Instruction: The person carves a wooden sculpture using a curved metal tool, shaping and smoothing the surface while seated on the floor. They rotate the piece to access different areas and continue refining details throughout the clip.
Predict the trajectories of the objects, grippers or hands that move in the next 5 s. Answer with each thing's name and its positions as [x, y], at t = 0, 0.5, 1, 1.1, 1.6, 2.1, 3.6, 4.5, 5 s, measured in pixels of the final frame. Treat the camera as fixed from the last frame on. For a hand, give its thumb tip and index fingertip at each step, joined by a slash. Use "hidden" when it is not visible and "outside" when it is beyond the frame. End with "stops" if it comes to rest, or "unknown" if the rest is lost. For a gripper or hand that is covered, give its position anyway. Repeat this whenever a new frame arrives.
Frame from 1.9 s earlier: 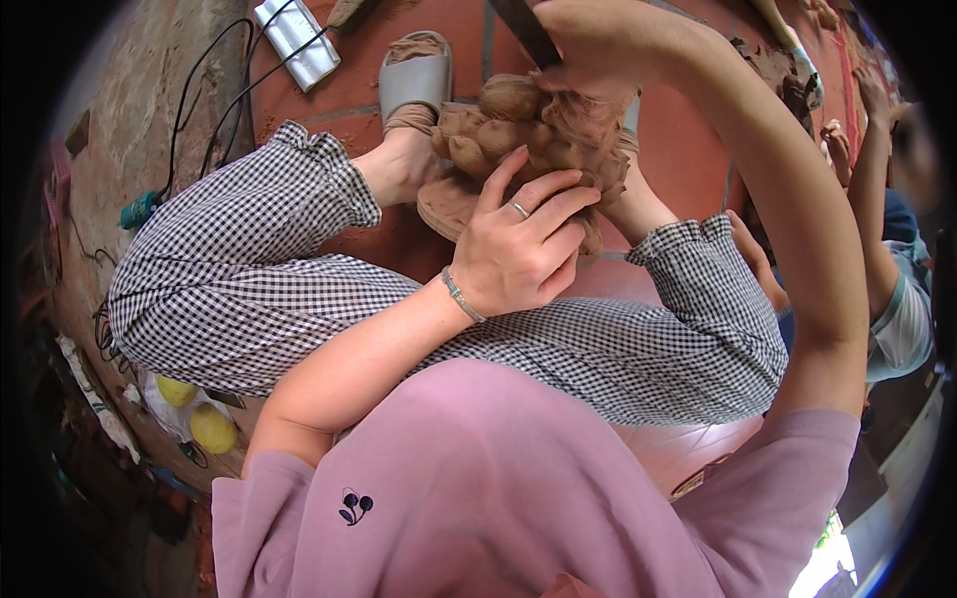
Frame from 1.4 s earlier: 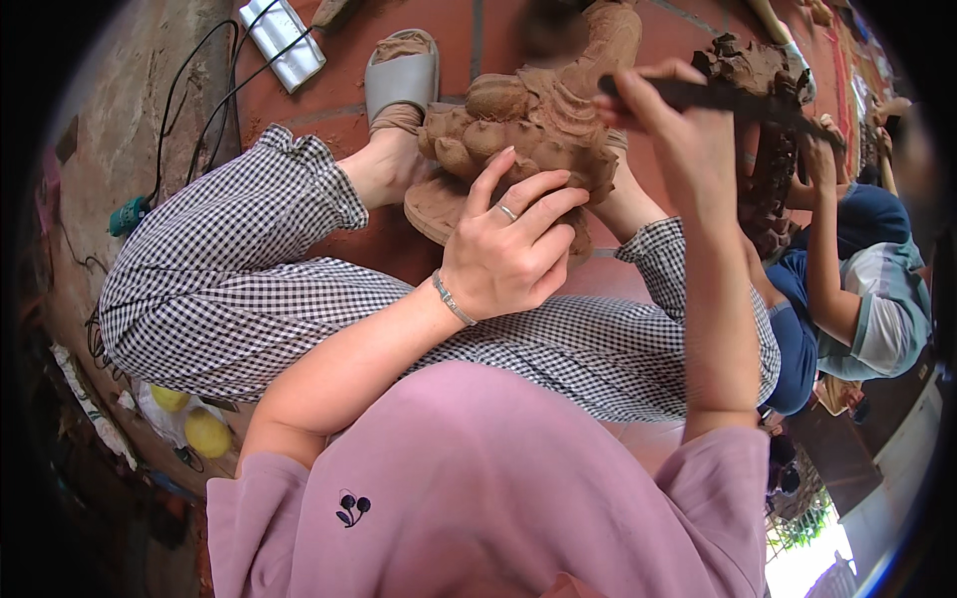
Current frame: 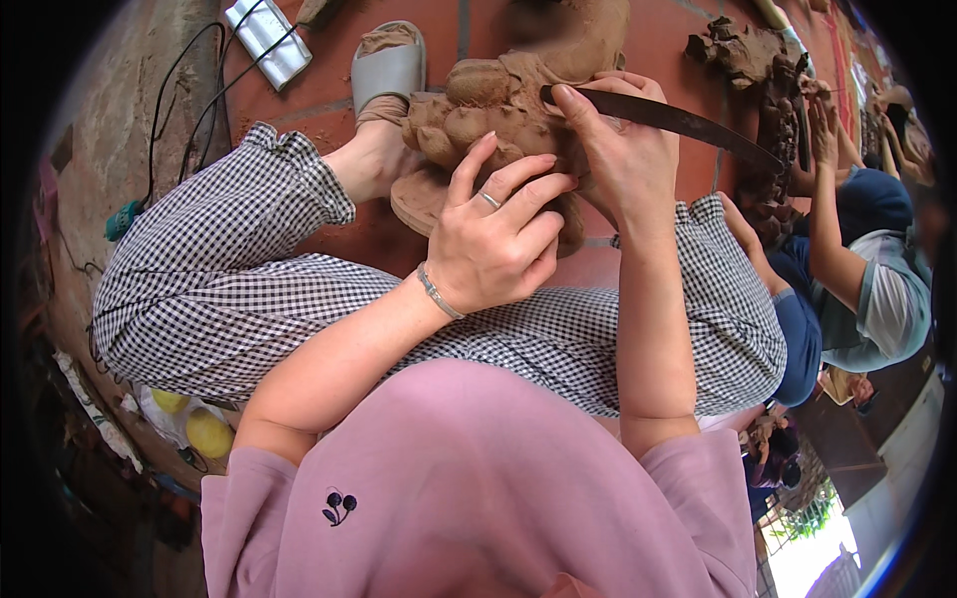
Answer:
curved metal scraping blade: [667, 117] [683, 110] [670, 108] [674, 110] [715, 132] [662, 130] [685, 119] [661, 119] [692, 120]
right hand: [564, 98]/[580, 96] [575, 102]/[590, 97] [567, 100]/[583, 92] [572, 101]/[583, 96] [632, 94]/[627, 95] [567, 117]/[576, 112] [588, 114]/[587, 105] [577, 109]/[575, 100] [610, 107]/[605, 96]

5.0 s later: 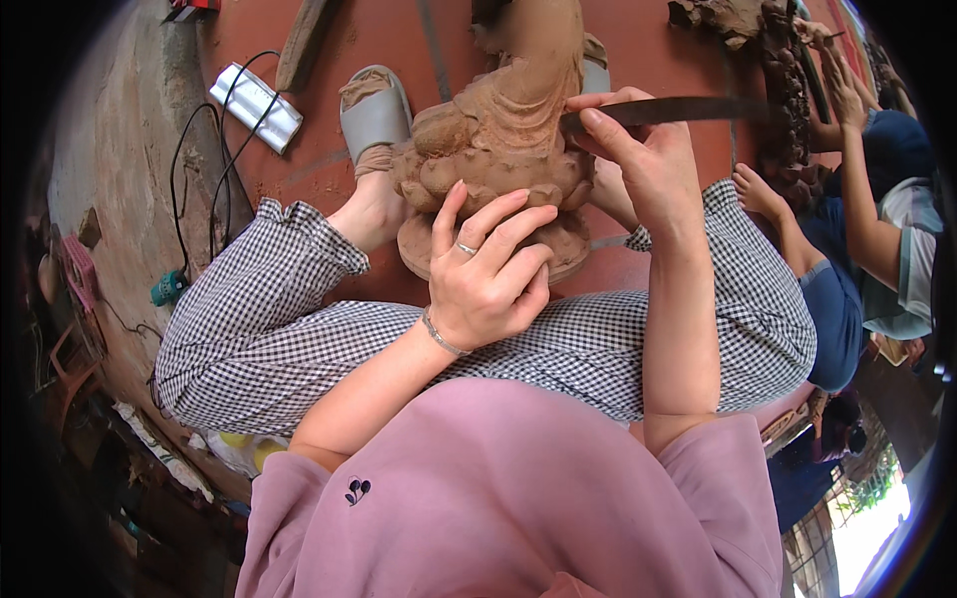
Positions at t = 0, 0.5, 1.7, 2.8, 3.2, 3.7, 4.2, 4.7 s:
curved metal scraping blade: [670, 109] [650, 130] [657, 126] [456, 148] [394, 121] [398, 137] [378, 107] [395, 90]
light brown wooden statue with lotus base: [508, 129] [507, 130] [510, 129] [474, 168] stops
left hand: [534, 263]/[533, 262] [531, 262]/[536, 259] [528, 257]/[533, 255] [500, 151]/[469, 125] [419, 128]/[404, 114] [417, 137]/[407, 122] [400, 116]/[398, 93] [417, 112]/[417, 87]
right hand: [579, 117]/[574, 105] [555, 140]/[568, 127] [558, 146]/[559, 127] [536, 109]/[513, 91] [496, 111]/[470, 98] [489, 121]/[458, 111] [481, 121]/[448, 115] [494, 124]/[460, 117]

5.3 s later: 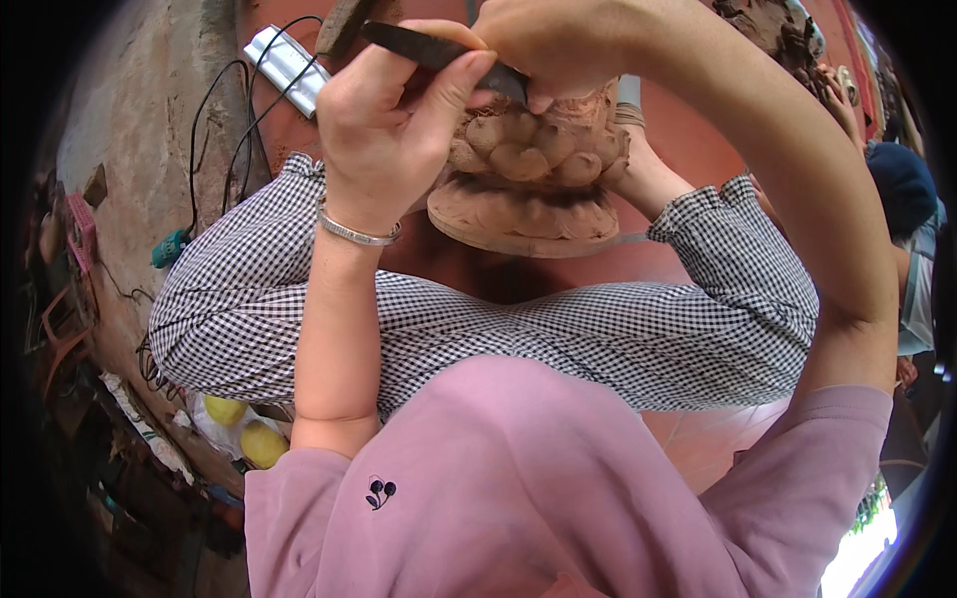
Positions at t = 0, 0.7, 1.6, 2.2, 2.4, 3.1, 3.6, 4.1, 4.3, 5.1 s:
curved metal scraping blade: [446, 55] [433, 68] [453, 75] [518, 26] [744, 76] [690, 94] [680, 99] [692, 101] [678, 113] [700, 110]
light brown wooden statue with lotus base: [538, 114] [538, 114] [538, 114] [538, 114] [538, 114] [545, 97] [545, 96] [544, 95] [541, 98] [551, 93]
left hand: [489, 60]/[482, 36] [468, 61]/[457, 47] [496, 78]/[488, 61] [438, 37]/outside [469, 112]/[426, 51] [542, 170]/[513, 96] unknown
right hand: [546, 93]/[512, 86] [532, 76]/[507, 73] [533, 80]/[515, 75] [539, 61]/[523, 56] [644, 60]/[646, 61] [592, 95]/[605, 86] [579, 92]/[588, 90] [590, 100]/[597, 97] [578, 98]/[589, 102] [605, 103]/[609, 99]

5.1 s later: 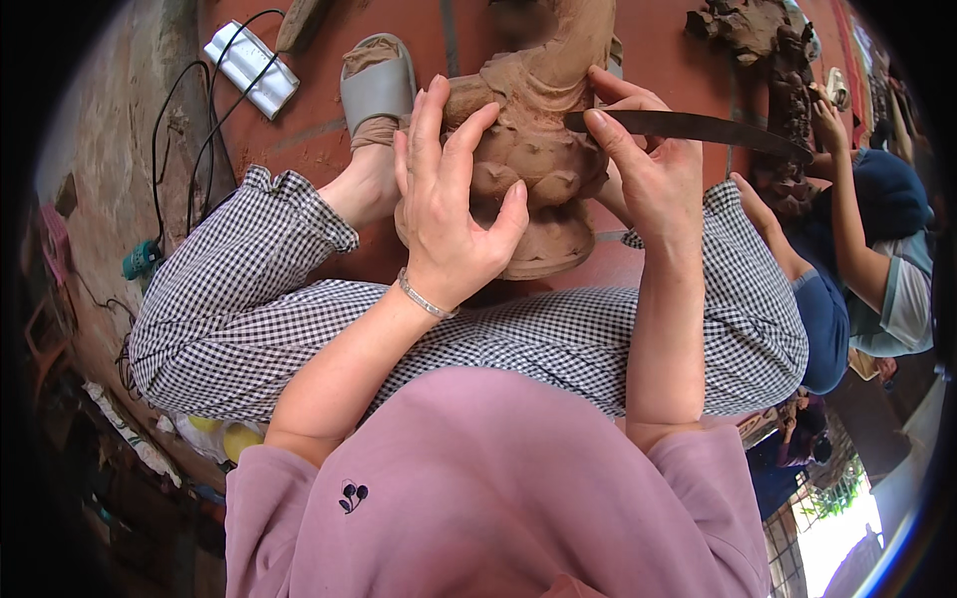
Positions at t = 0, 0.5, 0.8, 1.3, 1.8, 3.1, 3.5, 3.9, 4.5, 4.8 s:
curved metal scraping blade: [688, 126] [675, 143] [677, 140] [771, 173] [815, 238] [694, 164] [666, 136] [672, 155] [681, 161] [681, 155]
light brown wooden statue with lotus base: [523, 108] [530, 109] [530, 110] [555, 109] [540, 106] [519, 94] [514, 105] [512, 112] stops
left hand: [517, 190]/[494, 109] [513, 189]/[491, 108] [511, 189]/[491, 110] [482, 180]/[473, 107] [448, 169]/[431, 102] [566, 271]/[577, 219] [564, 254]/[567, 223] [567, 256]/[567, 229] stops
right hand: [583, 113]/[588, 107] [568, 126]/[578, 110] [575, 127]/[580, 112] [718, 130]/[718, 140] [784, 220]/[789, 221] [615, 121]/[611, 113] [568, 127]/[581, 123] [569, 132]/[578, 123] [588, 127]/[586, 124] [591, 124]/[589, 123]

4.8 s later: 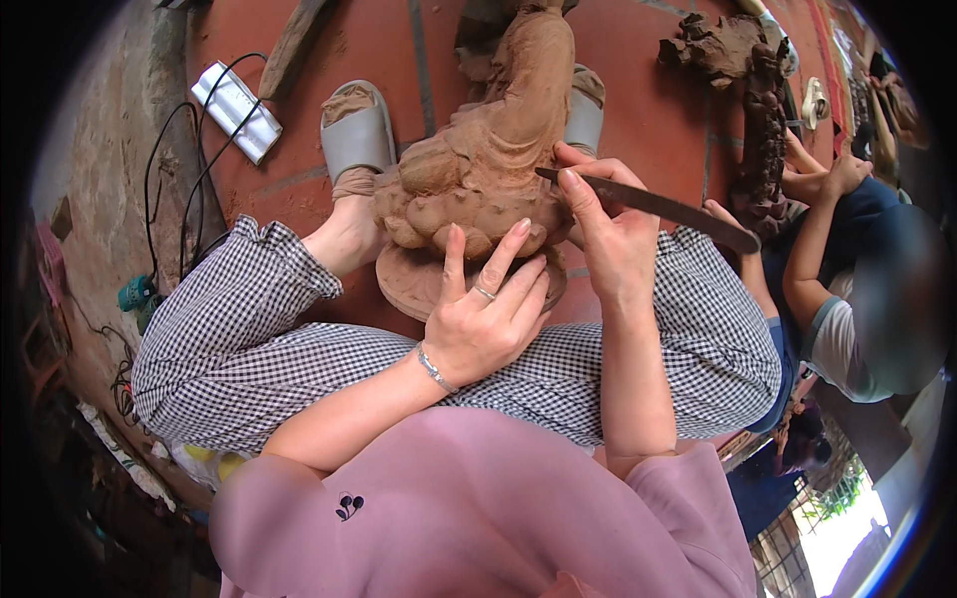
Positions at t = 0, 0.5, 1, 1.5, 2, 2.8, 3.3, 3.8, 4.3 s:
curved metal scraping blade: [649, 203] [638, 195] [652, 195] [649, 177] [657, 130] [651, 143] [640, 144] [656, 122] [635, 130]
right hand: [559, 177]/[559, 175] [550, 188]/[552, 175] [562, 183]/[562, 168] [564, 175]/[565, 159] [573, 165]/[570, 139] [568, 169]/[562, 150] [560, 178]/[554, 162] [561, 156]/[562, 136] [557, 159]/[559, 135]

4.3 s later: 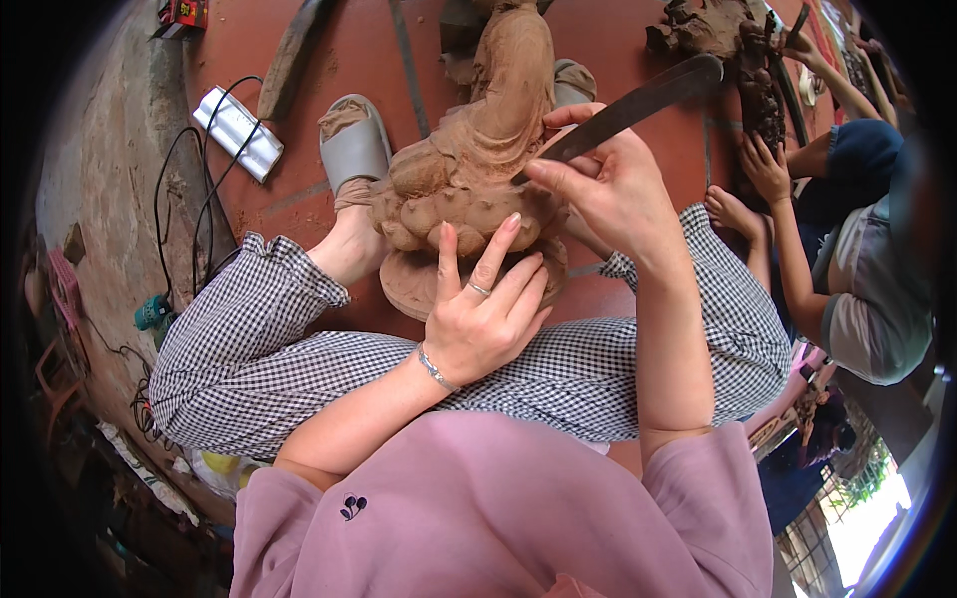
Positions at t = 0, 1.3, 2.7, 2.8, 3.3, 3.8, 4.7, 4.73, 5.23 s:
curved metal scraping blade: [616, 117] [635, 128] [615, 129] [630, 118] [620, 137] [629, 140] [619, 141] [622, 136] [619, 176]
right hand: [541, 154]/[542, 131] [537, 147]/[542, 128] [523, 164]/[527, 140] [544, 154]/[547, 135] [524, 149]/[528, 145] [531, 153]/[534, 152] [527, 153]/[527, 143] [531, 151]/[531, 141] [525, 169]/[533, 161]

